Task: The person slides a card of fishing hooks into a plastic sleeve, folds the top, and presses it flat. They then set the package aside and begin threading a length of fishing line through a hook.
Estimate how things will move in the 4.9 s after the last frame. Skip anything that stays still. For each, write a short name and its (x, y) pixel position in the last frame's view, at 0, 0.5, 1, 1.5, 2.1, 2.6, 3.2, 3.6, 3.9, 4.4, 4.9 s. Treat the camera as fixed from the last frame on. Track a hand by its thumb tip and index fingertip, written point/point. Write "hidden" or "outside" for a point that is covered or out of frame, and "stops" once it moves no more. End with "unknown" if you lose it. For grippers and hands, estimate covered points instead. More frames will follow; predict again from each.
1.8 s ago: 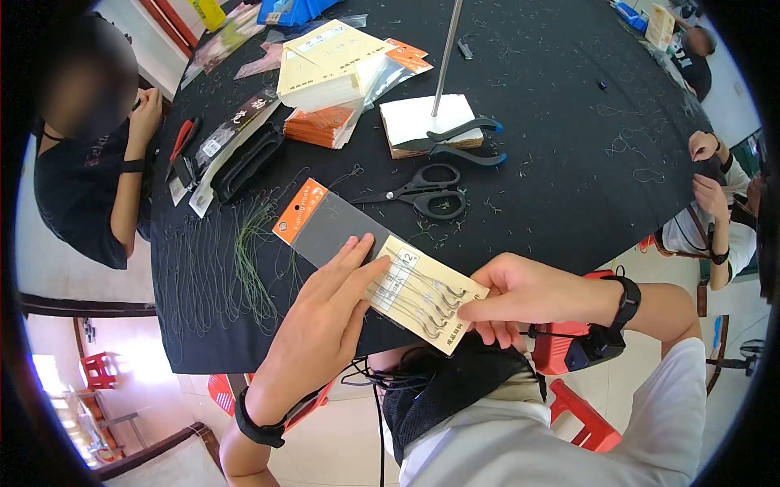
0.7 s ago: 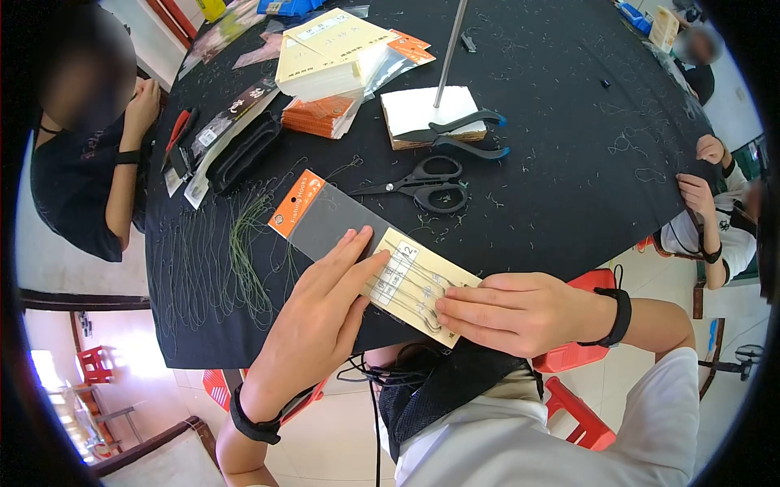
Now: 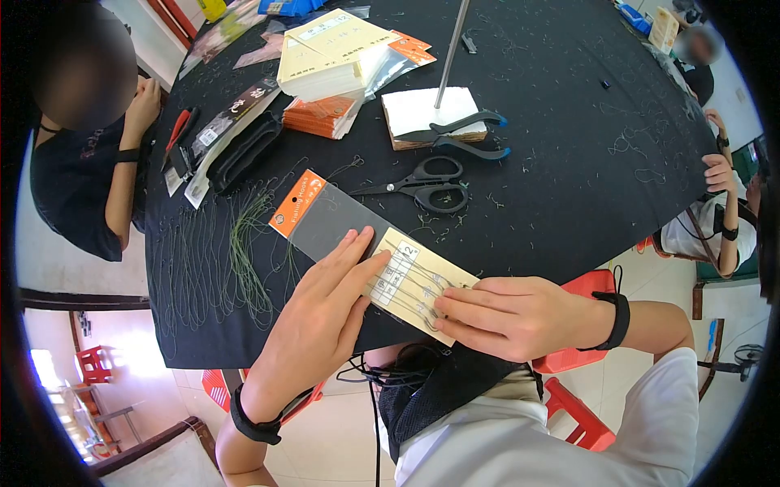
cream card of fishing hooks: (417, 285) (405, 275) (390, 266) (389, 266) (389, 266) (388, 267) (412, 264) stops
clear plastic sleeve with orange header: (345, 236) (344, 235) (343, 235) hidden hidden (342, 234) (358, 277) (360, 283) stops
right hand: (474, 331)/(447, 318) (459, 325)/(433, 308) (443, 321)/(417, 300) (447, 322)/(421, 303) (451, 311)/(432, 291) (454, 309)/(433, 288) (447, 340)/(459, 253) (440, 337)/(456, 242) (443, 334)/(452, 245) (443, 333)/(448, 245) (449, 333)/(449, 246)

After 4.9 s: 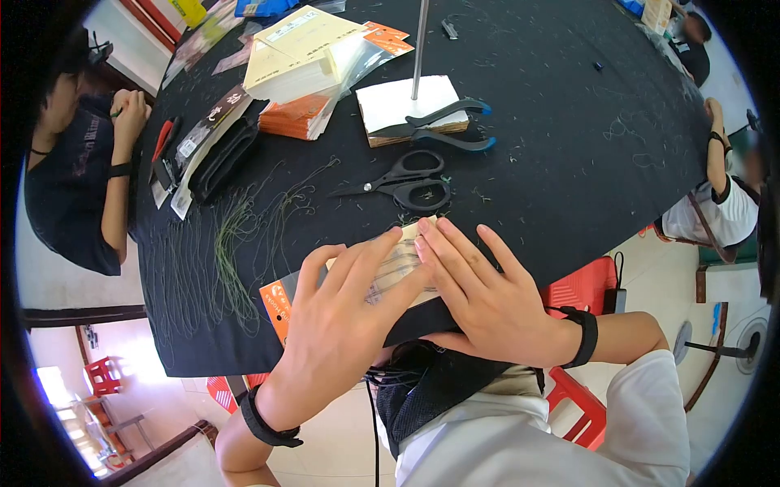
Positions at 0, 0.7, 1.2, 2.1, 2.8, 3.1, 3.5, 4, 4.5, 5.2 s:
cream card of fishing hooks: (392, 270) (395, 269) (393, 273) (382, 270) (312, 125) (336, 110) (353, 115) (364, 112) (362, 112) (392, 160)
clear plastic sleeve with orange header: (340, 291) (343, 289) (343, 297) (343, 293) (350, 203) (372, 173) (388, 162) (395, 152) (388, 148) (392, 209)
left hand: (390, 300)/(424, 269) (387, 288)/(405, 272) (391, 295)/(408, 266) (368, 293)/(382, 274) (288, 136)/(272, 111) (224, 59)/(236, 36) (257, 111)/(318, 112) (290, 129)/(317, 112) (287, 125)/(312, 112) (332, 172)/(337, 144)
right hand: (436, 337)/(430, 248) (432, 337)/(428, 251) (450, 310)/(425, 254) (463, 335)/(452, 228) (354, 156)/(340, 141) (378, 109)/(360, 104) (390, 105)/(362, 97) (401, 97)/(374, 79) (403, 102)/(378, 88) (412, 125)/(387, 103)

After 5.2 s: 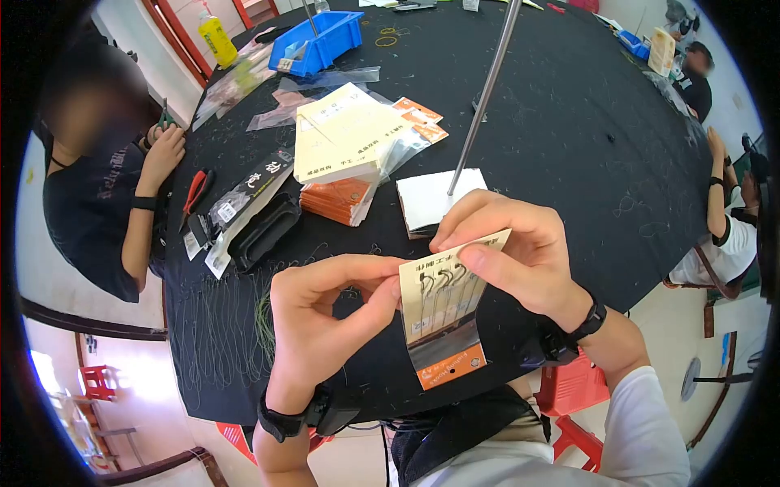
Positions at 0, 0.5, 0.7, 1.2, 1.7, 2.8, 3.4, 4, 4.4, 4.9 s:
clear plastic sleeve with orange header: (444, 328) (448, 328) (447, 332) (448, 328) (433, 319) (420, 271) (416, 268) (406, 249) (405, 251) (401, 254)
left hand: (391, 287)/(396, 263) (395, 279)/(404, 263) (389, 279)/(402, 269) (394, 280)/(405, 267) (404, 300)/(411, 278) (427, 341)/(415, 316) (387, 306)/(386, 282) (423, 344)/(409, 322) (407, 323)/(404, 312) (405, 327)/(417, 317)
right hand: (464, 262)/(447, 245) (460, 265)/(444, 251) (460, 267)/(442, 251) (461, 258)/(443, 252) (463, 289)/(450, 273) (484, 316)/(484, 320) (488, 307)/(494, 309) (486, 302)/(490, 302) (484, 302)/(485, 303) (478, 314)/(474, 301)

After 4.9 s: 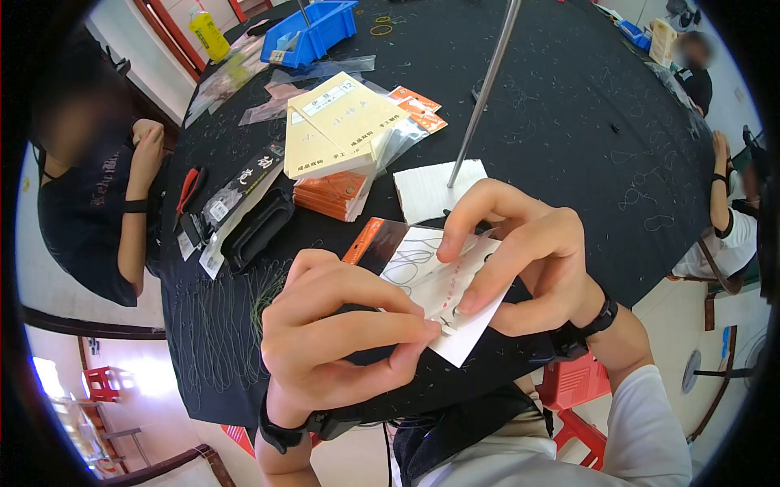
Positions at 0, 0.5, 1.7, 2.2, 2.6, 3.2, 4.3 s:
clear plastic sleeve with orange header: (399, 257) (396, 269) (398, 267) (385, 292) (381, 292) (393, 273) (400, 278)
left hand: (404, 334)/(416, 326) (405, 327)/(420, 321) (400, 326)/(418, 319) (407, 311)/(408, 295) (402, 302)/(396, 288) (406, 316)/(417, 301) (400, 319)/(418, 312)
right hand: (482, 320)/(478, 309) (479, 313)/(455, 314) (467, 311)/(451, 320) (458, 300)/(441, 300) (457, 297)/(442, 300) (457, 304)/(441, 297) (465, 310)/(444, 305)

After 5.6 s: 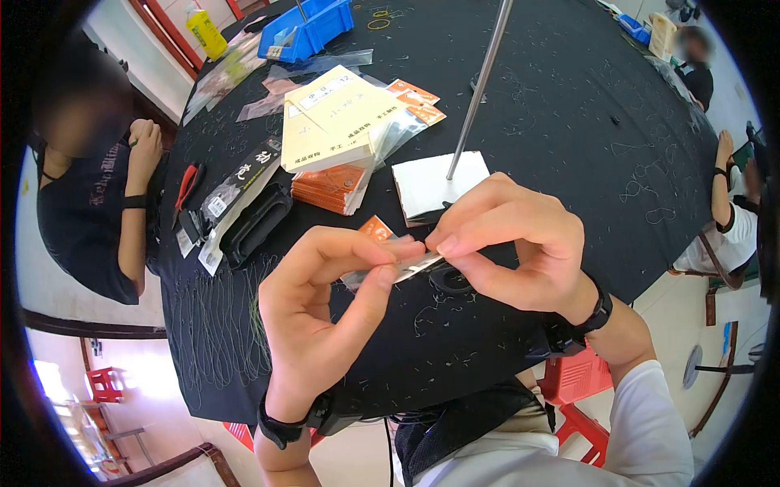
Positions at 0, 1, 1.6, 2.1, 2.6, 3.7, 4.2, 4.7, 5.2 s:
cream card of fishing hooks: (409, 265) (389, 241) (405, 258) (411, 260) (413, 270) (420, 265) (420, 267) (419, 271) (420, 275)
clear plastic sleeve with orange header: (383, 256) (396, 271) (416, 295) (420, 295) (421, 305) stops
left hand: (386, 267)/(380, 251) (301, 238)/(309, 207) (393, 269)/(394, 243) (400, 274)/(401, 243) (403, 272)/(403, 243) (380, 266)/(379, 245) (382, 272)/(389, 256) (385, 279)/(387, 264) (381, 276)/(381, 265)
right hand: (454, 259)/(449, 248) (443, 245)/(427, 218) (441, 266)/(441, 229) (445, 253)/(443, 230) (452, 251)/(436, 194) (452, 244)/(442, 176) (450, 246)/(436, 185) (448, 245)/(431, 195) (454, 244)/(439, 200)

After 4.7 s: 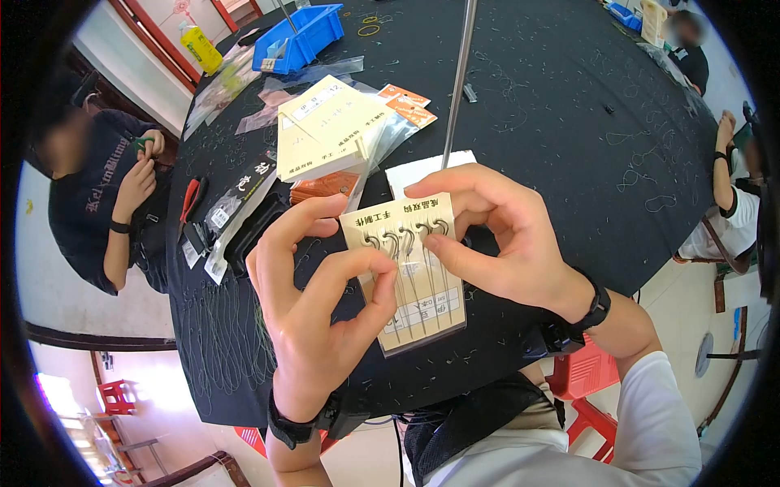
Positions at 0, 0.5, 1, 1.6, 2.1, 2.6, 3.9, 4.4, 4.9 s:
cream card of fishing hooks: (408, 270) (409, 274) (407, 277) (405, 282) (406, 282) (399, 286) (396, 274) (398, 274) (401, 278)
clear plastic sleeve with orange header: (418, 306) (414, 306) (411, 307) (405, 306) (405, 307) (393, 308) (388, 293) stops
right hand: (435, 244)/(416, 196) (441, 243)/(422, 201) (441, 247)/(423, 208) (438, 250)/(422, 215) (444, 226)/(428, 212) (445, 240)/(429, 231) (433, 227)/(423, 224) (430, 232)/(423, 227) (430, 236)/(419, 240)

